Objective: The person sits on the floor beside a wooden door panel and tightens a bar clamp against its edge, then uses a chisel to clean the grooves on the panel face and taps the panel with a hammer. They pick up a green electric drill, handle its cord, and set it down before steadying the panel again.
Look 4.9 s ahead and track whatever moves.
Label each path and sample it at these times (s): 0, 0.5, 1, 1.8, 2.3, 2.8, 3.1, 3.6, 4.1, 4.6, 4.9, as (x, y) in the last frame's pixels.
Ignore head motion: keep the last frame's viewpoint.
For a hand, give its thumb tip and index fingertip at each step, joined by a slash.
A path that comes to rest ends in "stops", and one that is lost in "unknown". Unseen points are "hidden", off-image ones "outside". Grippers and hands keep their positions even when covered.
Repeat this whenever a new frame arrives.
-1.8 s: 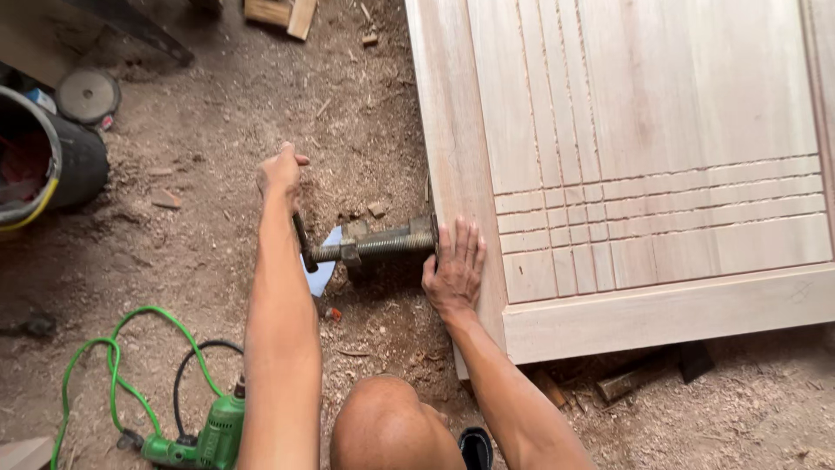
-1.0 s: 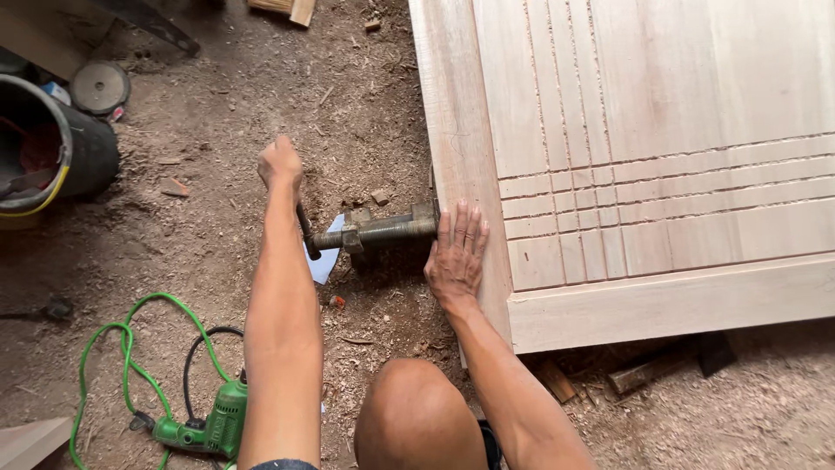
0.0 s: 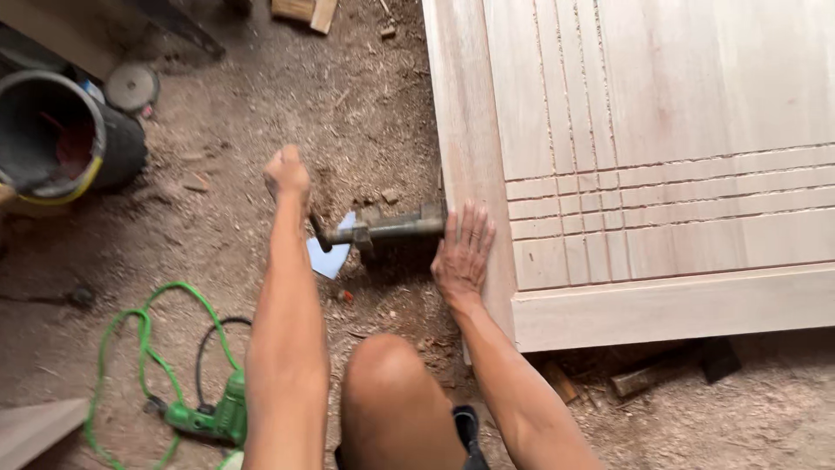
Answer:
left hand: (290, 144)/(297, 165) (292, 156)/(299, 177) (384, 368)/(397, 365) outside outside (462, 246)/(468, 211) (518, 281)/(518, 256) (524, 292)/(530, 254) (549, 290)/(554, 252) (531, 293)/(528, 261) (512, 337)/(507, 306)
right hand: (442, 243)/(455, 208) (443, 245)/(457, 209) (437, 246)/(456, 206) (450, 300)/(456, 255) (452, 306)/(453, 263) (512, 322)/(519, 289) (665, 380)/(715, 340) outside outside outside outside

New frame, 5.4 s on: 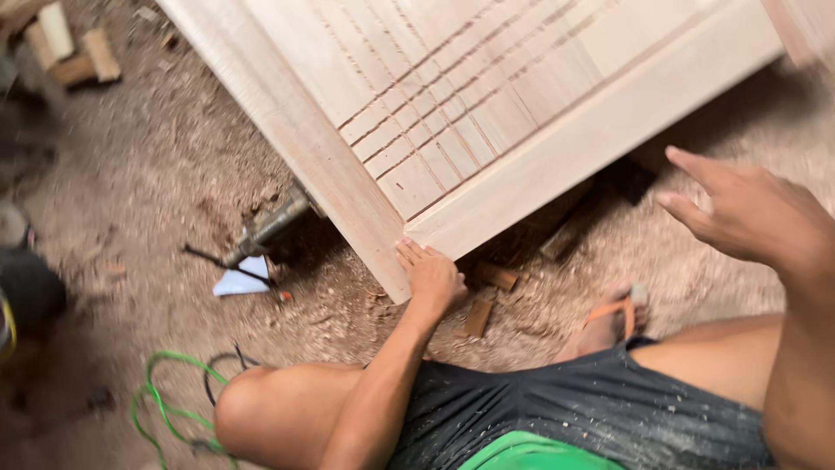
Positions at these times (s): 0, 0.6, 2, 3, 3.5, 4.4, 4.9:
wooden-handled hatchet hammer: (594, 211) (594, 211) (605, 212) (485, 249) (482, 251) (484, 256) (506, 234)
left hand: (462, 278)/(424, 244) (490, 278)/(436, 257) (420, 245)/(416, 246) (420, 246)/(421, 248) (419, 245)/(416, 246) (421, 245)/(428, 251) (420, 249)/(415, 252)
right hand: (668, 200)/(680, 146) (657, 122)/(646, 85) (589, 197)/(593, 214) (488, 254)/(484, 235) (486, 257)/(486, 242) (491, 259)/(471, 243) (519, 243)/(516, 225)

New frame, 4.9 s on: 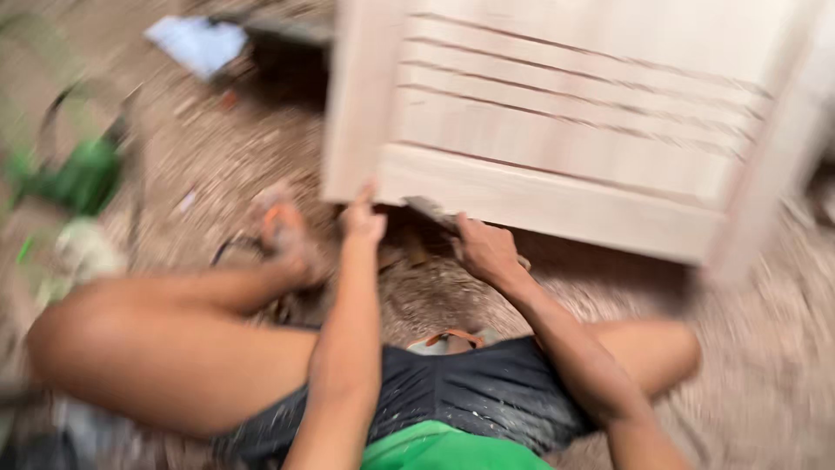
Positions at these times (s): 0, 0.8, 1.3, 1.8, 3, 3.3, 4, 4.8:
wooden-handled hatchet hammer: (450, 225) (583, 226) (583, 208) (576, 227) (670, 284) (645, 322) (636, 308) (643, 290)
left hand: (375, 177)/(366, 178) (370, 168)/(382, 162) (407, 191)/(404, 193) (542, 219)/(554, 211) (621, 208)/(625, 136) (625, 203)/(629, 135) (622, 202)/(625, 136) (642, 207)/(644, 136)
right hand: (452, 239)/(462, 225) (579, 232)/(575, 232) (574, 210)/(582, 217) (559, 243)/(562, 242) (671, 265)/(666, 275) (655, 299)/(650, 303) (638, 283)/(635, 290) (642, 272)/(632, 290)

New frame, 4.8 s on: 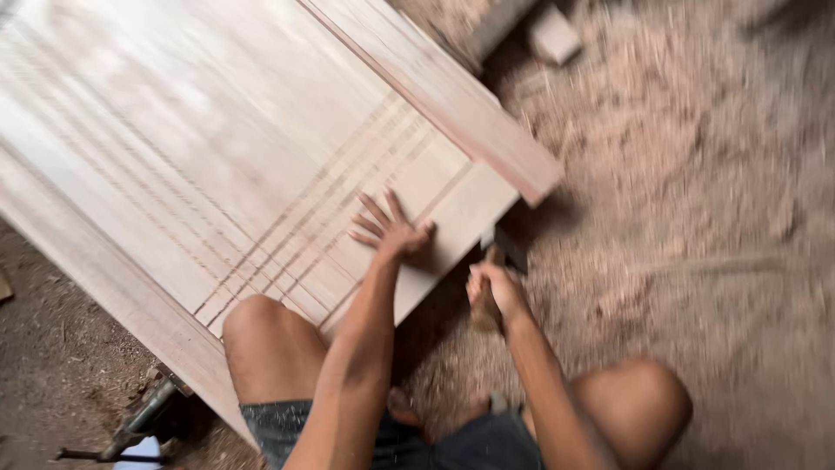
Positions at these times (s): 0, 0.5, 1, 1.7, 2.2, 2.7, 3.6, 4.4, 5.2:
wooden-handled hatchet hammer: (491, 274) (484, 293) (550, 253) (562, 189) (556, 70) (547, 74) (560, 166) (565, 155) (556, 162)
left hand: (437, 220)/(384, 189) (425, 224)/(392, 186) (430, 247)/(392, 193) (424, 245)/(401, 221) (421, 236)/(396, 214) (478, 231)/(470, 273) (476, 186)/(491, 200) (481, 184)/(493, 198) (489, 197)/(491, 188)
right hand: (476, 265)/(483, 285) (460, 290)/(469, 288) (466, 285)/(498, 253) (529, 168)/(535, 174) (535, 58)/(540, 63) (535, 75)/(535, 81) (556, 166)/(558, 156) (561, 157)/(562, 146) (560, 157)/(564, 152)

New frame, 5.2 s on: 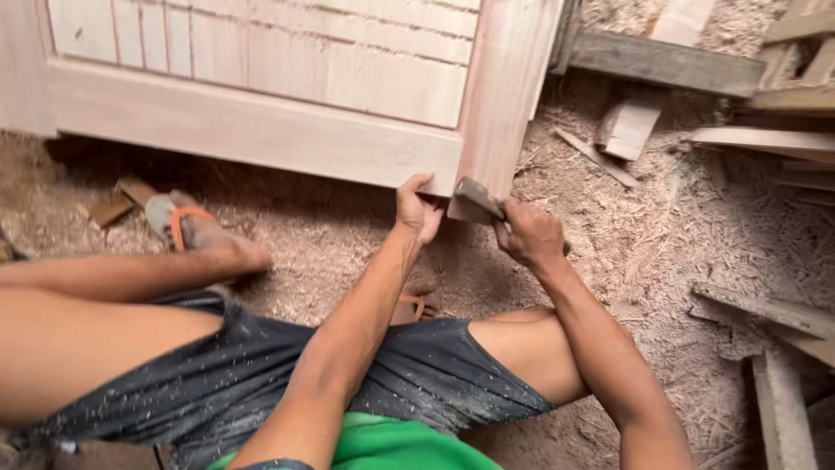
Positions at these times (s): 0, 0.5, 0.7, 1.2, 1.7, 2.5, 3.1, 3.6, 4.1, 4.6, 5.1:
wooden-handled hatchet hammer: (496, 211) (519, 172) (540, 167) (586, 164) (596, 149) (604, 130) (567, 162) stops
left hand: (426, 171)/(438, 166) (458, 195)/(447, 194) (461, 195)/(447, 196) (453, 195)/(452, 191) (455, 199)/(454, 194) (393, 179)/(379, 175) (191, 284)/(165, 257) (81, 230)/(52, 198) outside outside (33, 51)/outside
right hand: (500, 213)/(508, 213) (502, 176)/(510, 188) (522, 160)/(520, 176) (587, 137)/(588, 132) (600, 125)/(598, 122) (587, 39)/(573, 57) (372, 83)/(382, 78) (348, 150)/(343, 95) (362, 212)/(362, 154) (343, 210)/(382, 173) (219, 195)/(255, 149)

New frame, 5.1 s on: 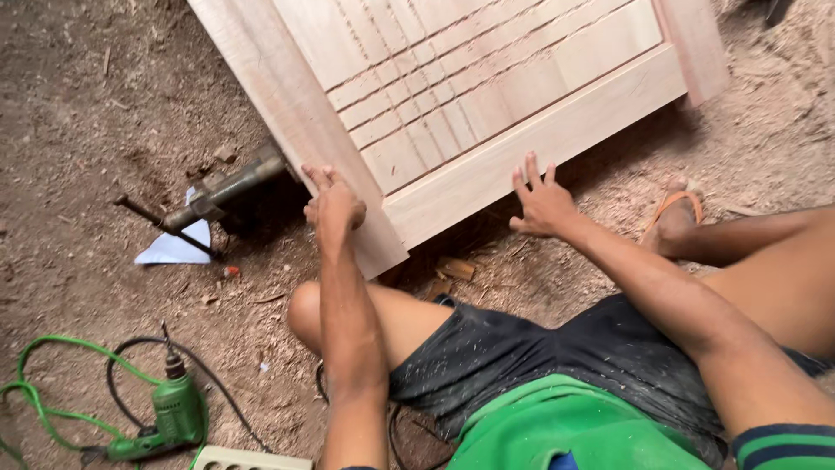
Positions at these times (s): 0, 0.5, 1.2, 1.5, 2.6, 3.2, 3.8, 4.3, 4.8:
metal bar clamp with crank handle: (202, 205) (202, 205) (202, 205) (202, 205) (208, 197) (221, 207) (207, 207) (219, 195) (219, 195)
left hand: (351, 207)/(322, 168) (352, 200)/(326, 162) (324, 295)/(300, 281) outside (150, 221)/(140, 218) (6, 153)/(55, 161) (33, 155)/(63, 176) (132, 217)/(98, 200) (214, 374)/(172, 369)
right hand: (509, 222)/(517, 166) (494, 221)/(516, 166) (401, 256)/(368, 215) (391, 266)/(348, 212) (321, 229)/(304, 183) (336, 226)/(312, 191) (335, 228)/(309, 190) (346, 222)/(321, 189) (340, 220)/(318, 184)

